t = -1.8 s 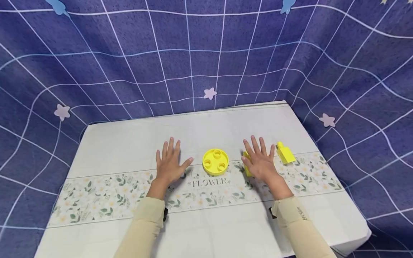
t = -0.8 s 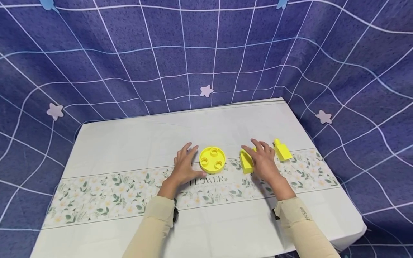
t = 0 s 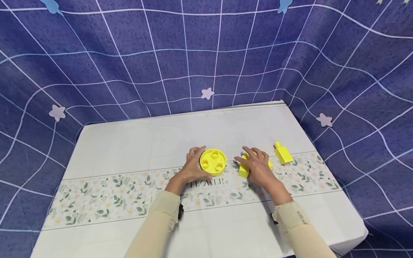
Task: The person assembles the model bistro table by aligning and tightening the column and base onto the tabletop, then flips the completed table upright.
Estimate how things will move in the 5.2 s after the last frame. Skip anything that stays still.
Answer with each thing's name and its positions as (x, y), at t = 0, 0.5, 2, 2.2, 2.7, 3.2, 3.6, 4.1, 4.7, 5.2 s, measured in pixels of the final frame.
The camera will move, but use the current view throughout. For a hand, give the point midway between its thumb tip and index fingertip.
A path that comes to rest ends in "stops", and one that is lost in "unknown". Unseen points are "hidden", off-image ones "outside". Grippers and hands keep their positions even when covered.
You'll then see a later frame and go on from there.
yellow square leg with threaded tip: (244, 167) (243, 169) (225, 159) (224, 160) (220, 161) (220, 161) (216, 160) (218, 158) (221, 158) (222, 162)
right hand: (241, 163) (240, 168) (219, 158) (218, 159) (214, 161) (214, 162) (211, 156) (211, 156) (215, 153) (215, 160)

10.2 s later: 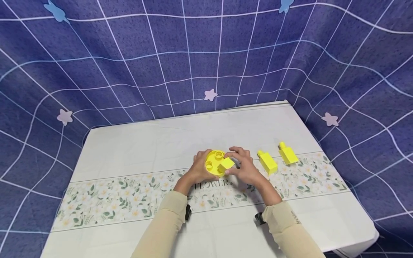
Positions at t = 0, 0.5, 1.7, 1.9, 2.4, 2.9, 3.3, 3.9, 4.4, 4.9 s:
yellow square leg with threaded tip: (226, 165) (226, 165) (225, 166) (224, 166) (224, 167) (223, 168) (222, 169) (222, 169) (220, 170) (219, 170)
yellow square leg with threaded tip: (268, 162) (268, 162) (268, 162) (268, 162) (268, 161) (268, 161) (268, 161) (264, 158) (261, 156) (258, 154)
right hand: (220, 165) (220, 164) (247, 156) (258, 155) (270, 162) (267, 166) (268, 164) (264, 161) (262, 160) (258, 159)

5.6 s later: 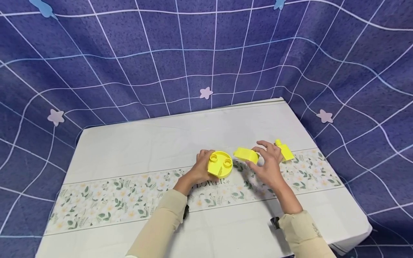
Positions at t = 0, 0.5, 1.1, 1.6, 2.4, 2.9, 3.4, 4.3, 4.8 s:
yellow square leg with threaded tip: (246, 156) (237, 160) (233, 161) (229, 160) (230, 158) (229, 159) (227, 159) (226, 155) (225, 155)
right hand: (244, 157) (235, 161) (230, 162) (223, 159) (225, 158) (222, 158) (220, 154) (218, 154) (217, 150)

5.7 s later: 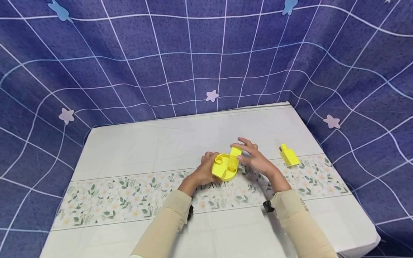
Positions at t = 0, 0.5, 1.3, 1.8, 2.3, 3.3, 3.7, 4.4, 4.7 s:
right hand: (230, 151) (230, 158) (228, 162) (228, 161) (225, 157) (228, 154) (229, 153) (232, 158) (233, 159)

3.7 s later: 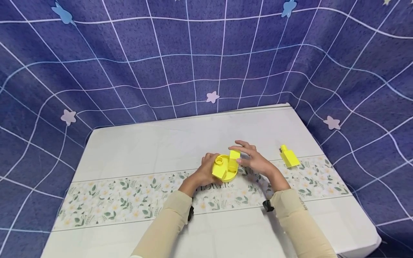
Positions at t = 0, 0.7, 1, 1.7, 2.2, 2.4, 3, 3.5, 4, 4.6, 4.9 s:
yellow square leg with threaded tip: (234, 159) (237, 160) (238, 160) (236, 162) (237, 164) (237, 164) (237, 164) (237, 168) (237, 168) (235, 170) (234, 171)
right hand: (229, 153) (233, 159) (233, 159) (246, 153) (271, 155) (278, 157) (289, 157) (289, 160) (288, 162) (289, 161) (287, 158)

